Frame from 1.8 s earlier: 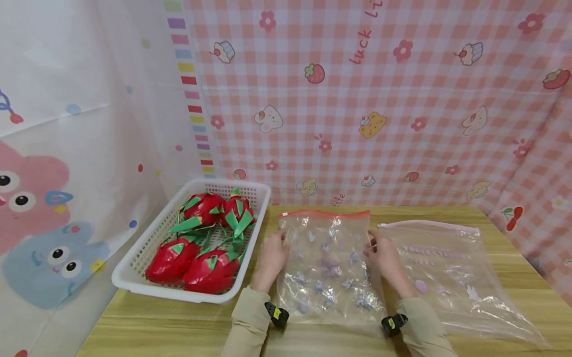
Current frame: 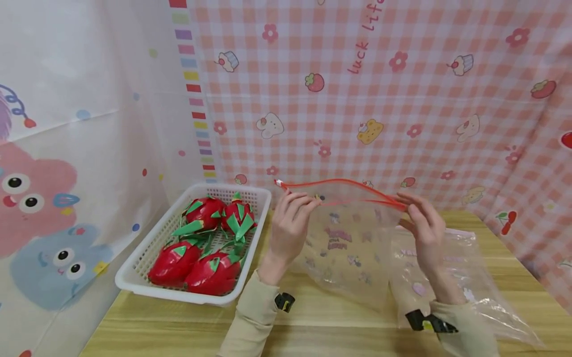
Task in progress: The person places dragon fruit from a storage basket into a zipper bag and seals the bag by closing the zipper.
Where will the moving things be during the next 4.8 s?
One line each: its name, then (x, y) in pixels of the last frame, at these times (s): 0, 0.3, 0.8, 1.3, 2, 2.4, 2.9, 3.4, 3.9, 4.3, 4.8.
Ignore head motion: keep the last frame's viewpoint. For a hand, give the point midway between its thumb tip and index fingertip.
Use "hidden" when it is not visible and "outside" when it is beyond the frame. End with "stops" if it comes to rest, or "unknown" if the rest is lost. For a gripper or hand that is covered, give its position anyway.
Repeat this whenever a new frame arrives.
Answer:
clear bag with red zipper: (349, 241) (348, 242) (350, 220) (336, 220) (331, 223) stops
red toy dragon fruit: (212, 274) (212, 274) (212, 274) (212, 274) (212, 274) (212, 274) (212, 274) (218, 274) (219, 269) (214, 262) (209, 254)
left hand: (312, 201) (317, 209) (306, 197) (309, 222) (303, 229) (294, 223) (241, 254) (234, 265) (232, 261) (223, 258) (214, 253)
right hand: (391, 198) (352, 186) (350, 188) (347, 198) (340, 192) (335, 195) stops

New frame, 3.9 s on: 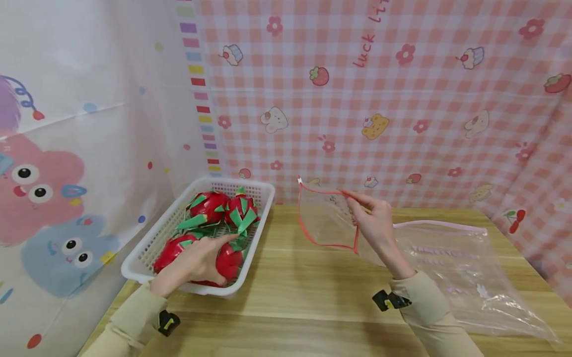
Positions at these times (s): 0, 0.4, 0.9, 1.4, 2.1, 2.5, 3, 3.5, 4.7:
clear bag with red zipper: (336, 220) (336, 220) (334, 221) (333, 220) (332, 225) (332, 227) (331, 229) (332, 230) (338, 235)
red toy dragon fruit: (222, 263) (217, 255) (211, 247) (235, 237) (281, 231) (290, 232) (296, 225) (299, 228) (310, 227)
left hand: (234, 255) (226, 252) (217, 247) (243, 237) (282, 232) (293, 230) (301, 222) (304, 230) (319, 231)
right hand: (341, 193) (340, 194) (338, 194) (337, 194) (330, 195) stops

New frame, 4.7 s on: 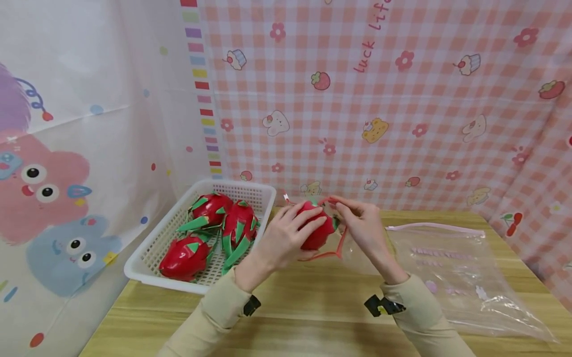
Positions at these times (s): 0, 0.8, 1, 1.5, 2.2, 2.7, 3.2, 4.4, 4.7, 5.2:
clear bag with red zipper: (340, 236) (340, 237) (340, 238) (336, 238) (340, 228) (332, 231) (326, 234) stops
red toy dragon fruit: (313, 227) (316, 227) (316, 228) (321, 232) (347, 253) (332, 260) (324, 262) stops
left hand: (320, 232) (325, 238) (328, 238) (325, 236) (295, 213) (291, 199) (297, 199) (251, 195) (254, 209) (254, 217)
right hand: (329, 198) (330, 198) (328, 201) (335, 192) (367, 177) (362, 181) (352, 187) stops

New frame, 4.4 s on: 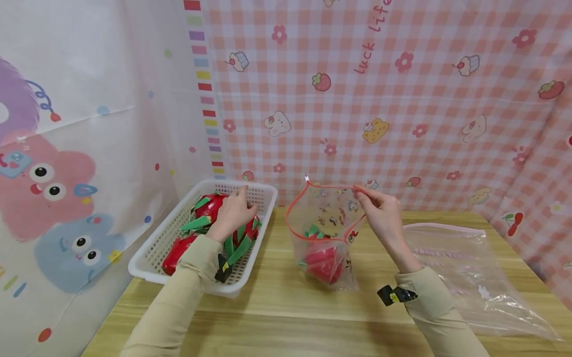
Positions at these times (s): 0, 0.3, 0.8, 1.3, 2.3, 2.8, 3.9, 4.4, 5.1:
red toy dragon fruit: (245, 226) (244, 219) (245, 219) (248, 206) (265, 186) (272, 183) (312, 214) stops
left hand: (253, 194) (255, 209) (256, 217) (258, 207) (270, 190) (275, 186) (313, 218) (313, 218) (317, 214)
right hand: (352, 188) (351, 189) (353, 189) (352, 189) (349, 187) (347, 187) (339, 187) stops

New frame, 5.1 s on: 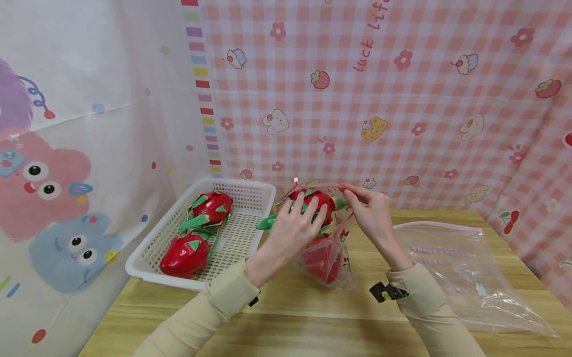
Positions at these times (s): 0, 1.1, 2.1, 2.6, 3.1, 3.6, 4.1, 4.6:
red toy dragon fruit: (323, 261) (323, 261) (324, 260) (325, 261) (331, 265) (334, 262) (334, 265) (334, 269)
red toy dragon fruit: (312, 210) (307, 213) (306, 216) (303, 217) (314, 219) (316, 219) (312, 221) (309, 224)
left hand: (316, 213) (313, 213) (320, 208) (278, 216) (293, 204) (297, 208) (285, 179) (285, 184)
right hand: (339, 187) (337, 188) (339, 185) (340, 183) (350, 177) (350, 177) (345, 179) (336, 236)

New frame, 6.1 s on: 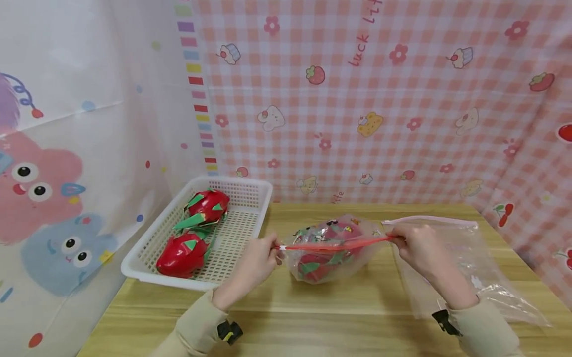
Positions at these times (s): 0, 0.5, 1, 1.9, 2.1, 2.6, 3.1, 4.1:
clear bag with red zipper: (333, 248) (334, 245) (340, 241) (340, 261) stops
red toy dragon fruit: (316, 260) (317, 249) (316, 244) (316, 258) stops
left hand: (278, 246) (290, 250) (283, 254) (281, 290) (281, 290) (278, 295) (279, 294) (274, 296)
right hand: (383, 235) (378, 240) (392, 254) (393, 283) (371, 282) (292, 303) (284, 300) (347, 304)

